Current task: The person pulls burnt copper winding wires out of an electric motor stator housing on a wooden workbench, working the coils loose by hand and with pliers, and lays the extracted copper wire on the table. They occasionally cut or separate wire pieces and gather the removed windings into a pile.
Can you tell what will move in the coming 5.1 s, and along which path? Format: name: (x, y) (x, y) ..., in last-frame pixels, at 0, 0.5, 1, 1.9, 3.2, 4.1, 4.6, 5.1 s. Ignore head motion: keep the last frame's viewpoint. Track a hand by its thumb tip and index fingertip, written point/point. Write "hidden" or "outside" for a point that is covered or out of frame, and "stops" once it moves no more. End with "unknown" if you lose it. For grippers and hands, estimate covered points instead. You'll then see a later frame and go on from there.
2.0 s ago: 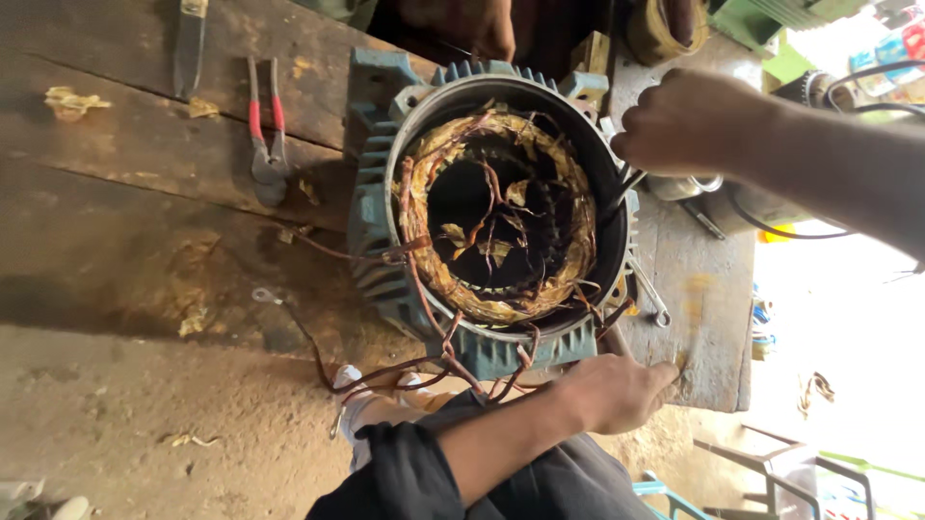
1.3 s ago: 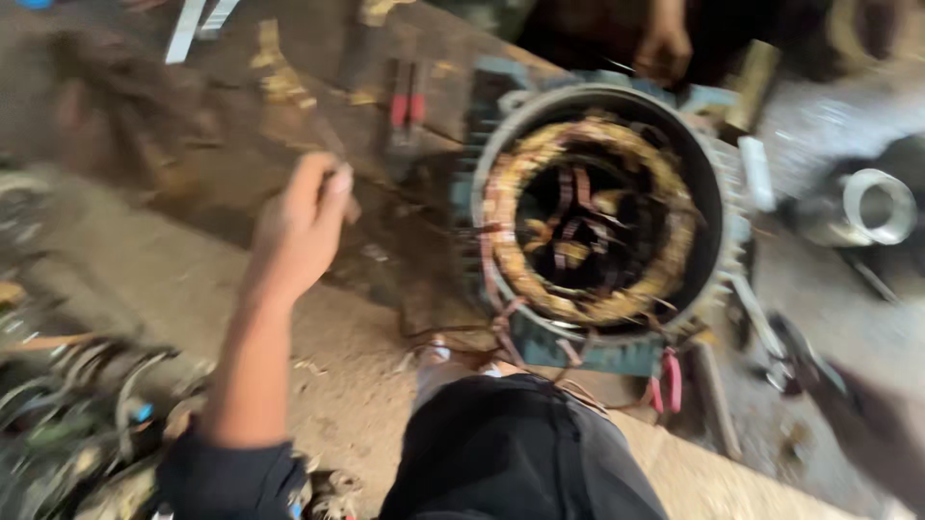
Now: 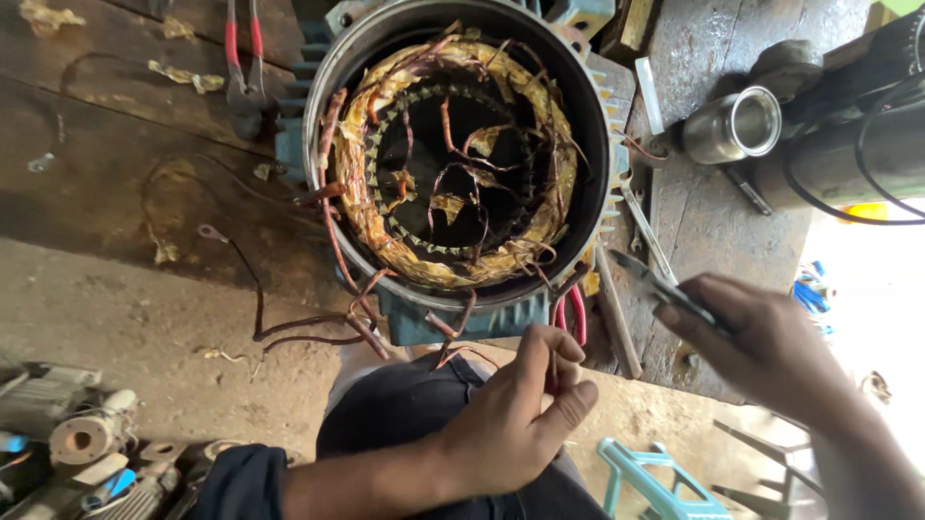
black cutting pliers: (665, 289) (610, 255) (566, 265) (588, 275) (583, 258) (616, 298) (561, 308) (530, 304)
short sleeved copper wire piece: (567, 286) (564, 319) (571, 311) (573, 308) (572, 318) hidden hidden hidden
left hand: (586, 392)/(574, 353) (533, 410)/(545, 331) (537, 409)/(561, 318) (531, 399)/(564, 315) (536, 419)/(592, 361) (103, 135)/(64, 86) (438, 373)/(441, 353) (459, 380)/(456, 361)
right hand: (663, 319)/(683, 320) (637, 277)/(667, 272) (590, 274)/(639, 271) (641, 265)/(663, 246) (652, 232)/(658, 229) (635, 331)/(627, 298) (604, 322)/(602, 322) (582, 310)/(603, 308)

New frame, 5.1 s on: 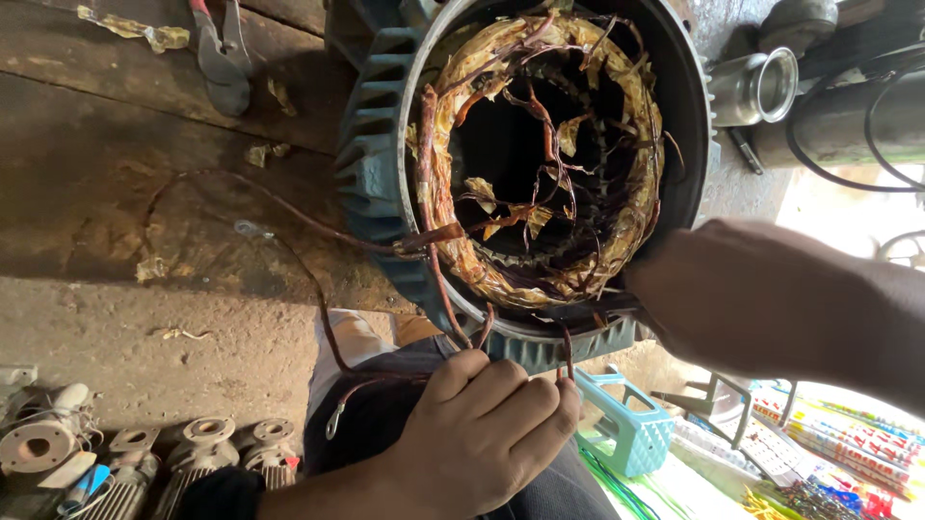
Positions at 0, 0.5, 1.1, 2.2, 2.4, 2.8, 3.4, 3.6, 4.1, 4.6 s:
black cutting pliers: (600, 305) (605, 300) (614, 309) (576, 321) (562, 337) (557, 334) (552, 328) (540, 329) (542, 325) (535, 333)
dark lead wire with reddish sleeve tip: (486, 329) (486, 329) (486, 329) (486, 329) (475, 381) (521, 410) (566, 409) (579, 403) (517, 356) (554, 418)
left hand: (564, 408)/(565, 391) (554, 412)/(553, 391) (541, 418)/(550, 402) (307, 277)/(281, 245) (485, 416)/(442, 350) (531, 435)/(502, 392) (588, 443)/(565, 408) (545, 413)/(552, 385) (484, 330)/(486, 305) (542, 430)/(539, 401)
right hand: (663, 315)/(682, 311) (670, 318)/(687, 304) (696, 289)/(675, 265) (599, 366)/(594, 352) (584, 366)/(566, 352) (588, 353)/(598, 354) (587, 342)/(593, 343) (635, 366)/(653, 368) (624, 349)/(657, 370) (577, 376)/(581, 358)

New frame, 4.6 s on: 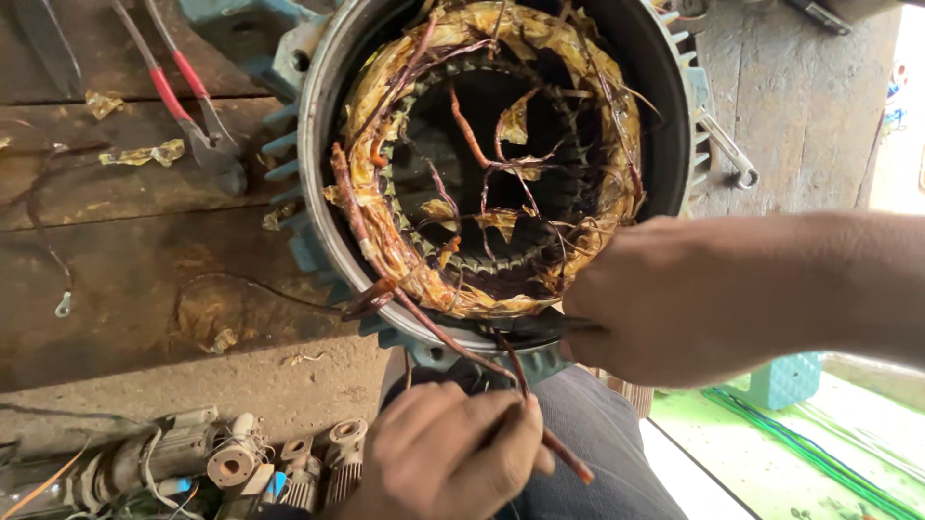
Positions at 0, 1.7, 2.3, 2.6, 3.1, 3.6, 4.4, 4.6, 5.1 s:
black cutting pliers: (542, 326) (641, 325) (615, 294) (630, 259) (445, 276) (429, 173) (412, 226) (409, 238) (400, 266)
dark lead wire with reddish sleeve tip: (542, 430) outside hidden hidden hidden hidden hidden hidden hidden
long brown lead wire with thick sleeve: (296, 299) (296, 299) (296, 299) (296, 299) (341, 269) (346, 265) (347, 257) (347, 253) (355, 247)
left hand: (549, 434)/(532, 411) outside (462, 387)/(340, 299) (344, 334)/(292, 282) (351, 287)/(331, 285) (344, 288)/(332, 288) (355, 287)/(335, 280) (351, 288)/(335, 281) (358, 292)/(337, 289)
right hand: (592, 364)/(598, 341) (650, 364)/(670, 339) (610, 369)/(635, 314) (627, 328)/(617, 272) (559, 262)/(521, 222) (534, 252)/(465, 184) (420, 282)/(427, 224) (426, 251)/(403, 199) (441, 206)/(460, 186)

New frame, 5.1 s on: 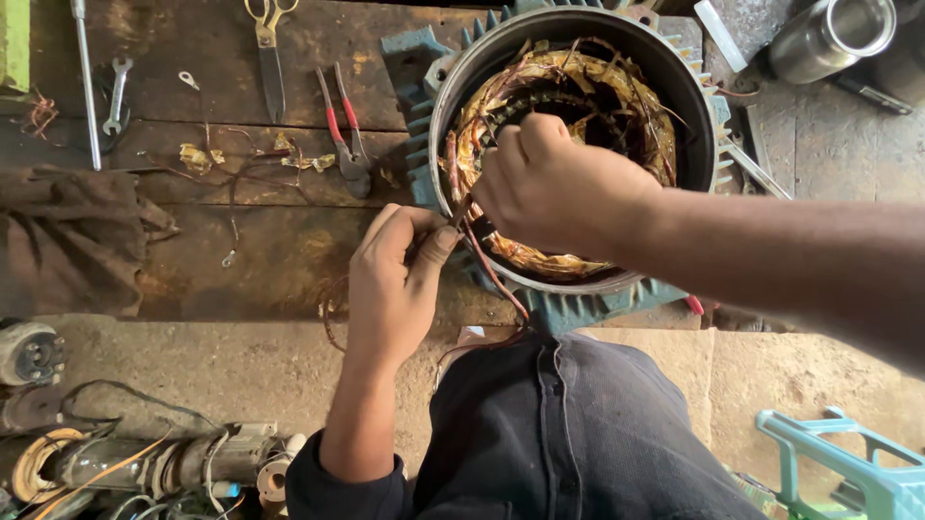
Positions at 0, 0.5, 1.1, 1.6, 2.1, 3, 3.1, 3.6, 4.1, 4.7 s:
black cutting pliers: (484, 227) (534, 182) (668, 228) (670, 193) (525, 119) (499, 112) (496, 112) (485, 109) (651, 91) (773, 295)
long brown lead wire with thick sleeve: (451, 224) (372, 216) (235, 138) (177, 118) stops
long red-sleeved lead wire with ring lug: (499, 286) (499, 286) (499, 286) (502, 275) (392, 111) (388, 142) (389, 141) (390, 155) (164, 86) (249, 143)
left hand: (456, 226)/(440, 230) (344, 232)/(346, 230) (225, 109)/(207, 95) (509, 229)/(441, 237) (396, 114)/(375, 136) (393, 140)/(364, 155) (393, 142)/(364, 157) (387, 164)/(359, 184) (119, 114)/(120, 121) (381, 167)/(372, 164)
right hand: (519, 186)/(534, 169) (572, 188)/(536, 129) (667, 248)/(685, 242) (666, 235)/(680, 223) (599, 161)/(582, 115) (489, 98)/(488, 84) (501, 79)/(506, 64) (526, 61)/(552, 52) (676, 113)/(732, 116) (773, 315)/(735, 319)

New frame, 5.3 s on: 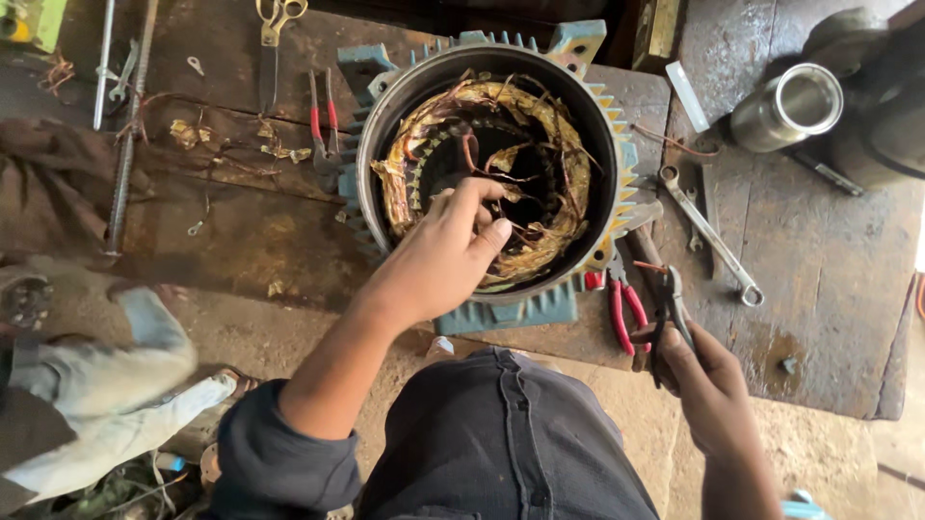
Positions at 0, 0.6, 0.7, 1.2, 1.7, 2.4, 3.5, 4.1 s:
black cutting pliers: (671, 315) (700, 281) (700, 289) (668, 303) (678, 327) (649, 266) (686, 302) (683, 318)
left hand: (504, 221)/(492, 190) (499, 317)/(489, 293) (473, 306)/(465, 285) (510, 245)/(498, 219) (484, 202)/(489, 182) (594, 210)/(575, 200) (604, 260)/(578, 194) (580, 257)/(552, 199)
right hand: (669, 335)/(647, 335) (702, 310)/(674, 295) (706, 319)/(679, 301) (673, 332)/(644, 317) (671, 353)/(653, 331) (650, 312)/(667, 285) (677, 353)/(697, 335) (668, 357)/(688, 340)

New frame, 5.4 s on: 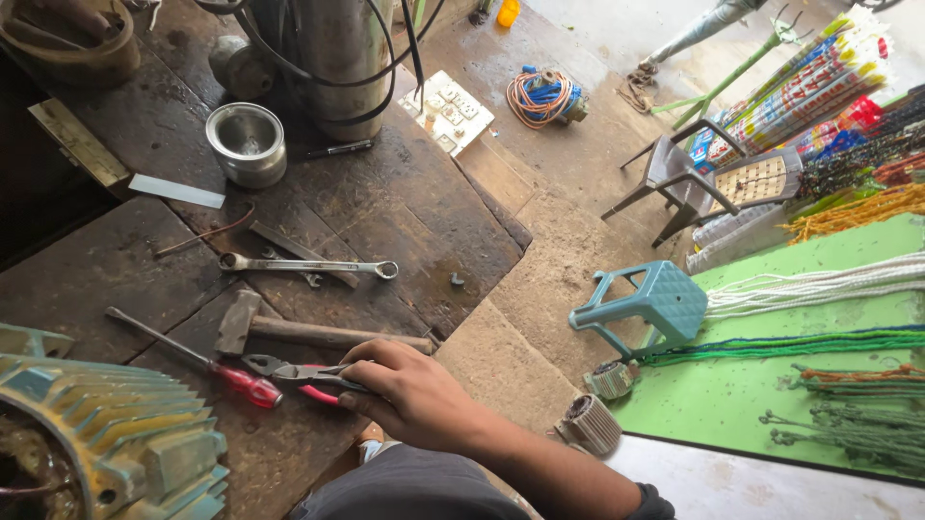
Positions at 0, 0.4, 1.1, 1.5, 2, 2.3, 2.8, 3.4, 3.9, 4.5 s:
black cutting pliers: (301, 373) (299, 380) outside hidden hidden hidden (135, 455) (127, 463) outside outside
right hand: (346, 405)/(344, 379) (352, 409)/(341, 385) outside/(120, 513) (170, 519)/(136, 483) (135, 500)/(111, 468) (162, 451)/(151, 420) (157, 423)/(165, 396) (164, 450)/(120, 416) (149, 495)/(52, 480) outside/(84, 516)

